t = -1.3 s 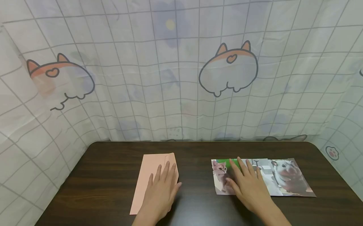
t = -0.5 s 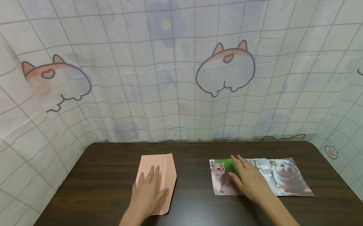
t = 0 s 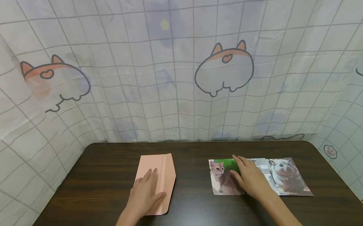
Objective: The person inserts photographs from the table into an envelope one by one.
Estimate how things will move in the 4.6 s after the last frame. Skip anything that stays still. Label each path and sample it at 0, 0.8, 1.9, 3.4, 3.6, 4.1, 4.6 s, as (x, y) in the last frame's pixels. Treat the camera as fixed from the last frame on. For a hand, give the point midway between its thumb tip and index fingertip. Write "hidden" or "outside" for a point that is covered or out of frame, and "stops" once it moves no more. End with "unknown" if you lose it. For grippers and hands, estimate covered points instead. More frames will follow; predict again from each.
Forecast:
left hand: (162, 178) (160, 182) (160, 185) (155, 181) stops

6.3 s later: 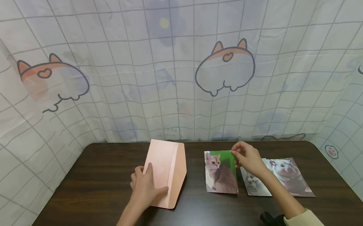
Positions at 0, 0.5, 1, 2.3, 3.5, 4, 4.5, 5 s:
pink envelope: (164, 173) (169, 171) (172, 171) (179, 171) (181, 172) stops
orange cat photo with green background: (221, 171) (218, 170) (214, 169) (208, 171) (203, 171) stops
left hand: (160, 173) (164, 171) (167, 170) (174, 171) (178, 172) stops
right hand: (228, 151) (227, 148) (224, 147) (218, 149) (216, 150) (218, 149) (216, 149) (214, 150)

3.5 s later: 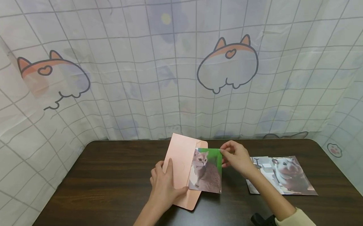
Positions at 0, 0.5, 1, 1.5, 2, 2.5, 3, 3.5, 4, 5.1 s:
pink envelope: (183, 171) (184, 171) (185, 170) (185, 171) (187, 171) (187, 170) (188, 170) (189, 171) (190, 171) (192, 171)
right hand: (218, 149) (219, 148) (218, 147) (216, 149) (214, 149) (212, 149) (210, 149) (210, 149) (209, 150) (206, 149)

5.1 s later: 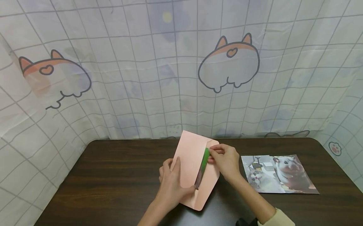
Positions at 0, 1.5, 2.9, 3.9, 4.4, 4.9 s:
orange cat photo with green background: (202, 168) (203, 171) (200, 174) (197, 168) (196, 165) (193, 164)
left hand: (186, 170) (185, 171) (182, 172) (180, 168) (178, 167) (177, 166)
right hand: (208, 148) (208, 149) (212, 149) (222, 148) (223, 148) (227, 149)

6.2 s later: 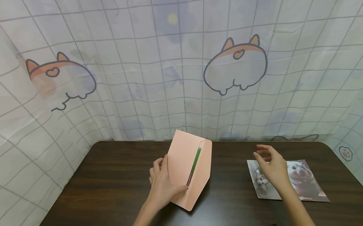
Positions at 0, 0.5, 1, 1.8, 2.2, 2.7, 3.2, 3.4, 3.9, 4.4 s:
pink envelope: (187, 169) (186, 169) (185, 169) (187, 169) (192, 173) (194, 175) (194, 176) (194, 176) (192, 175) (189, 173)
orange cat photo with green background: (194, 166) (193, 166) (193, 165) (194, 166) (199, 170) (201, 174) (201, 174) (201, 174) (199, 173) (196, 172)
left hand: (177, 168) (176, 168) (176, 168) (177, 168) (182, 170) (184, 172) (183, 172) (183, 172) (181, 172) (179, 171)
right hand: (252, 149) (260, 149) (265, 149) (273, 151) (275, 153) (273, 156) stops

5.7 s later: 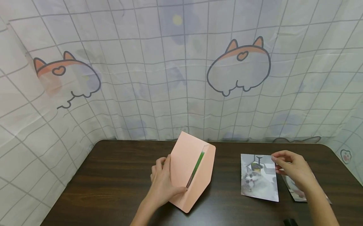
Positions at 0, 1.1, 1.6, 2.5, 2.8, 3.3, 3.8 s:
gray and white cat photo: (259, 177) (254, 175) (249, 175) (243, 175) (240, 176) (233, 178) (228, 181)
right hand: (268, 156) (264, 155) (261, 155) (254, 155) (251, 155) (245, 156) (239, 157)

